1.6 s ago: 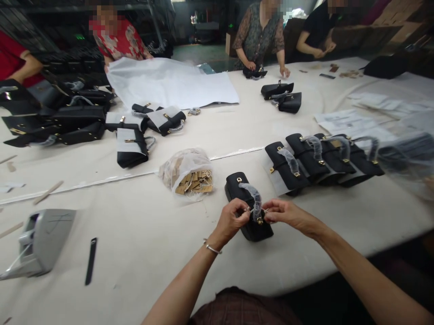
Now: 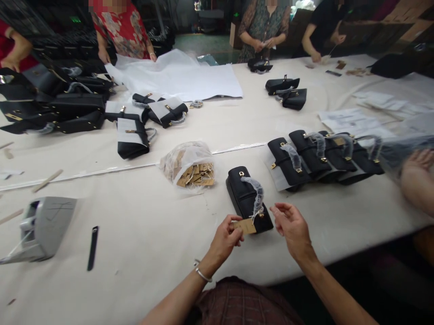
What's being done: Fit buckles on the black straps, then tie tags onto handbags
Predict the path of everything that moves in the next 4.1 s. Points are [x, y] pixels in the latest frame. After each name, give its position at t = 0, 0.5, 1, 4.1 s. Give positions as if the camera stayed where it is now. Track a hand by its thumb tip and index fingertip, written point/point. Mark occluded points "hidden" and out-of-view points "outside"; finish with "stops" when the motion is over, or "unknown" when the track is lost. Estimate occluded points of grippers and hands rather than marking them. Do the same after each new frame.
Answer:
black handbag with wrapped handle: [249, 199] [250, 202] [256, 182] [266, 167]
black handbag with wrapped handle: [132, 137] [132, 137] [132, 137] [85, 211]
brown paper tag with string: [245, 227] [238, 234] [255, 205] hidden
left hand: [244, 229]/[243, 221] [245, 244]/[243, 232] unknown
right hand: [270, 207]/[274, 206] [261, 192]/[255, 191] [273, 170]/[267, 172] [244, 186]/[244, 184]

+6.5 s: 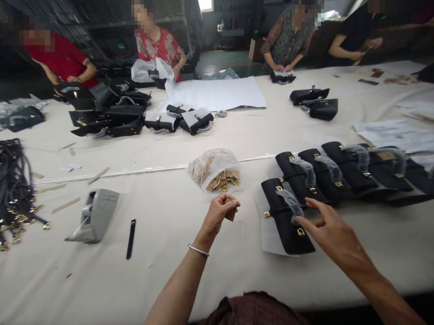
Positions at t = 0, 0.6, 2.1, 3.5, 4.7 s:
brown paper tag with string: [231, 213] hidden hidden [297, 240] [279, 248]
left hand: [238, 201]/[235, 202] [265, 250]/[270, 249] [288, 215]/[297, 210] [274, 218]/[283, 219] [268, 241]/[261, 238]
right hand: [298, 215]/[305, 202] [272, 248]/[274, 254] [298, 215]/[299, 222] [282, 224]/[276, 224] [282, 238]/[286, 238]

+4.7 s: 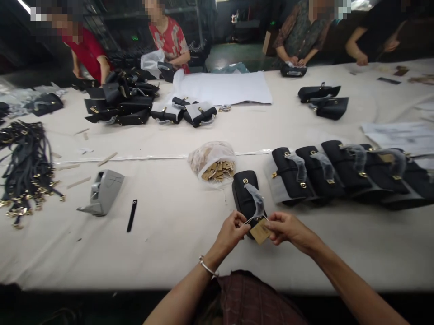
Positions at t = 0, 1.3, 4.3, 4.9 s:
black handbag with wrapped handle: [250, 200] [249, 204] [291, 172] [291, 172]
black handbag with wrapped handle: [200, 113] [200, 113] [215, 231] [239, 257]
brown paper tag with string: [260, 232] [266, 254] hidden hidden
left hand: [251, 226]/[246, 223] [261, 269]/[281, 260] [216, 251]/[215, 251] [211, 221]/[203, 234]
right hand: [263, 222]/[268, 224] [263, 207]/[245, 204] [286, 228]/[275, 215] [270, 270]/[268, 259]

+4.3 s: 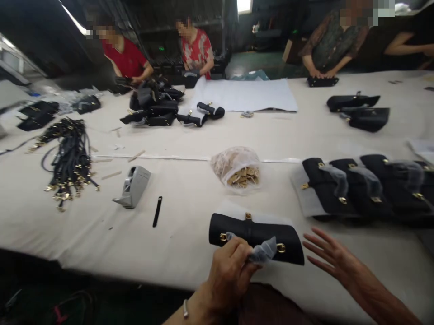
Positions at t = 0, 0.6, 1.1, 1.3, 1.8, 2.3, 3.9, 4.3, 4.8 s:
black handbag with wrapped handle: [256, 238] [273, 266] [270, 269] [269, 265] [268, 266] [264, 256] [297, 218] stops
left hand: [257, 260]/[256, 260] [240, 227]/[232, 240] [236, 252]/[229, 268] [233, 248]/[231, 248] [238, 246]/[235, 243] [235, 244]/[233, 238] unknown
right hand: [330, 247]/[311, 231] [309, 293]/[303, 279] [302, 265]/[297, 266] [299, 258]/[293, 256] [293, 252]/[292, 252] [284, 283]/[276, 261] [326, 228]/[318, 227] [343, 242]/[339, 235] [301, 281]/[293, 254]

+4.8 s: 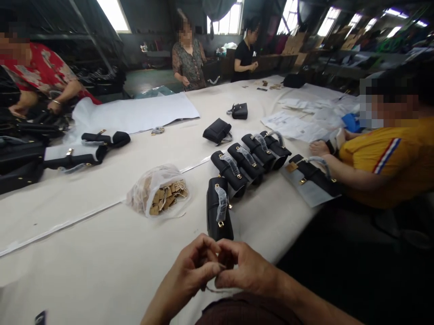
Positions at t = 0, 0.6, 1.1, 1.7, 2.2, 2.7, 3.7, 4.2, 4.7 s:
brown paper tag with string: hidden hidden [252, 277] [252, 277] [252, 276] [245, 260] [233, 233] [216, 226] [214, 228]
left hand: [221, 261]/[215, 256] [225, 258]/[228, 260] [231, 262]/[232, 263] [233, 263]/[232, 264] [228, 250]/[228, 250] [223, 207]/[227, 203] [208, 217]/[208, 222] [222, 248]/[228, 231] [213, 235]/[209, 227]
right hand: [216, 285]/[209, 260] [241, 265]/[236, 258] [233, 261]/[233, 262] [233, 259]/[238, 260] [233, 248]/[236, 254] [220, 207]/[223, 209] [226, 223]/[231, 227] [221, 223]/[226, 223] [220, 224]/[224, 229]

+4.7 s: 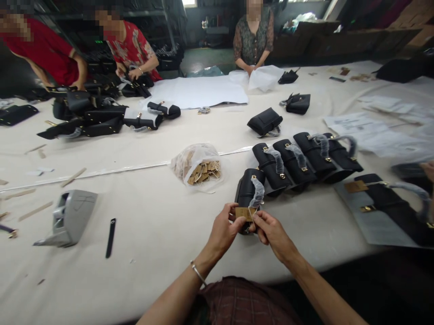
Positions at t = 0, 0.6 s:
brown paper tag with string: [244, 214] [229, 235]
left hand: [242, 220]/[239, 211] [229, 241]/[225, 243]
right hand: [253, 213]/[253, 219] [253, 198]/[252, 201]

